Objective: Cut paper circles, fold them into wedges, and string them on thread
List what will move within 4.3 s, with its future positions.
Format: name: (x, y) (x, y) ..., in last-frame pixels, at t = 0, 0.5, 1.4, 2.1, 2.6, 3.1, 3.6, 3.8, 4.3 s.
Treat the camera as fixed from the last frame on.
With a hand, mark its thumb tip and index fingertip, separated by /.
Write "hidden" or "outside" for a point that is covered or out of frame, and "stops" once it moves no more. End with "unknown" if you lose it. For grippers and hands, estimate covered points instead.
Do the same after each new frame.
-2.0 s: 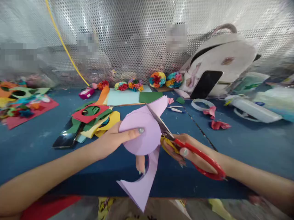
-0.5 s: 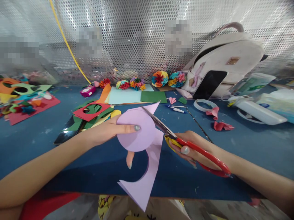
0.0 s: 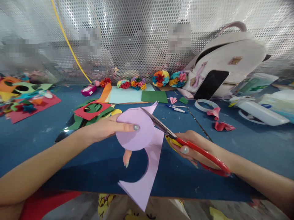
folded lilac paper sheet: (152, 165) (151, 159) (153, 165) (158, 168) (158, 168) (160, 169) (162, 169) (162, 169) (157, 167)
lilac paper circle: (135, 129) (139, 123) (140, 131) stops
left hand: (143, 129)/(140, 141) (144, 121)/(149, 140) (149, 127)/(149, 161) (147, 129)/(152, 160) (147, 130)/(153, 160) (147, 130)/(152, 161) (143, 129)/(146, 154) (141, 129)/(145, 151) (146, 129)/(148, 159)
right hand: (179, 152)/(184, 154) (177, 142)/(181, 149) unknown

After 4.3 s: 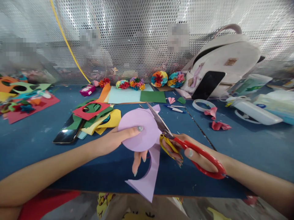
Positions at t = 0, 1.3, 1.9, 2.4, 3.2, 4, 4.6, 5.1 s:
folded lilac paper sheet: (154, 165) (159, 167) (161, 167) (161, 167) (160, 159) (156, 155) (164, 166) (163, 166)
lilac paper circle: (138, 130) (138, 131) (135, 131) (134, 131) (137, 126) (135, 125) (139, 133) (140, 134)
left hand: (143, 128)/(146, 158) (142, 129)/(143, 154) (140, 131)/(139, 162) (137, 131)/(136, 150) (140, 119)/(148, 145) (140, 124)/(141, 155) (147, 134)/(142, 168) (147, 134)/(145, 167)
right hand: (190, 152)/(179, 155) (188, 152)/(180, 156) (181, 152)/(180, 153) (179, 152)/(180, 153) (176, 144)/(176, 150) (184, 150)/(175, 152) (187, 153)/(178, 152) (186, 151)/(179, 152)

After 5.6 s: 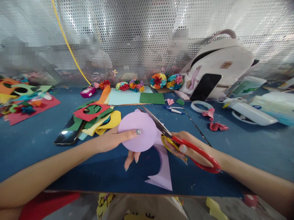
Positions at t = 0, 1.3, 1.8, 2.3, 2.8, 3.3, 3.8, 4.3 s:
red and yellow scissors: hidden (170, 136) (172, 138) (172, 139) (179, 125) (187, 114) (181, 121) (184, 109)
folded lilac paper sheet: (164, 164) (161, 160) (164, 161) (162, 162) (145, 148) (145, 148) (145, 148) (144, 145)
lilac paper circle: (137, 132) (134, 125) (138, 132) (137, 132) (142, 134) (160, 128) (158, 125) (170, 113)
left hand: (145, 133)/(142, 157) (141, 123)/(137, 143) (144, 130)/(140, 150) (143, 130)/(140, 146) (147, 133)/(144, 151) (159, 147)/(159, 131) (152, 127)/(146, 136) (139, 130)/(141, 117)

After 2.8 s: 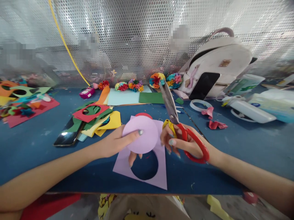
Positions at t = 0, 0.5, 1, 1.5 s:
red and yellow scissors: (177, 124) (185, 113) (180, 121) (183, 108)
folded lilac paper sheet: (142, 156) (142, 156) (142, 156) (144, 145)
lilac paper circle: (141, 134) (160, 127) (157, 124) (170, 113)
left hand: (146, 133)/(143, 151) (158, 147)/(158, 131) (151, 127)/(145, 136) (139, 130)/(140, 117)
right hand: (169, 141)/(172, 139) (166, 128)/(176, 125) (164, 128)/(172, 124) (172, 112)/(182, 110)

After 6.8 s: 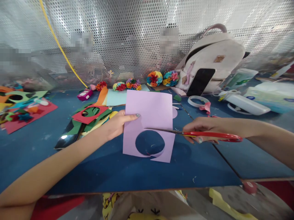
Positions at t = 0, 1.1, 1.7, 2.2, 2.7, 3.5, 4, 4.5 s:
red and yellow scissors: (186, 134) (180, 136) (175, 134) (172, 135) (170, 136) (170, 134) (173, 136) (183, 132)
right hand: (188, 140)/(199, 143) (190, 149)/(181, 147) (176, 142)/(187, 144) unknown

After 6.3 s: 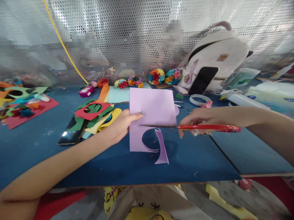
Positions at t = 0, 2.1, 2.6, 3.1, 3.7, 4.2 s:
red and yellow scissors: (185, 127) (175, 127) (174, 127) (173, 127) (173, 130) (172, 129)
right hand: (188, 134)/(184, 137) (181, 138)/(182, 139) (177, 133)/(182, 135) (175, 132)/(184, 136) (180, 143)/(177, 142) (174, 136)/(185, 136)

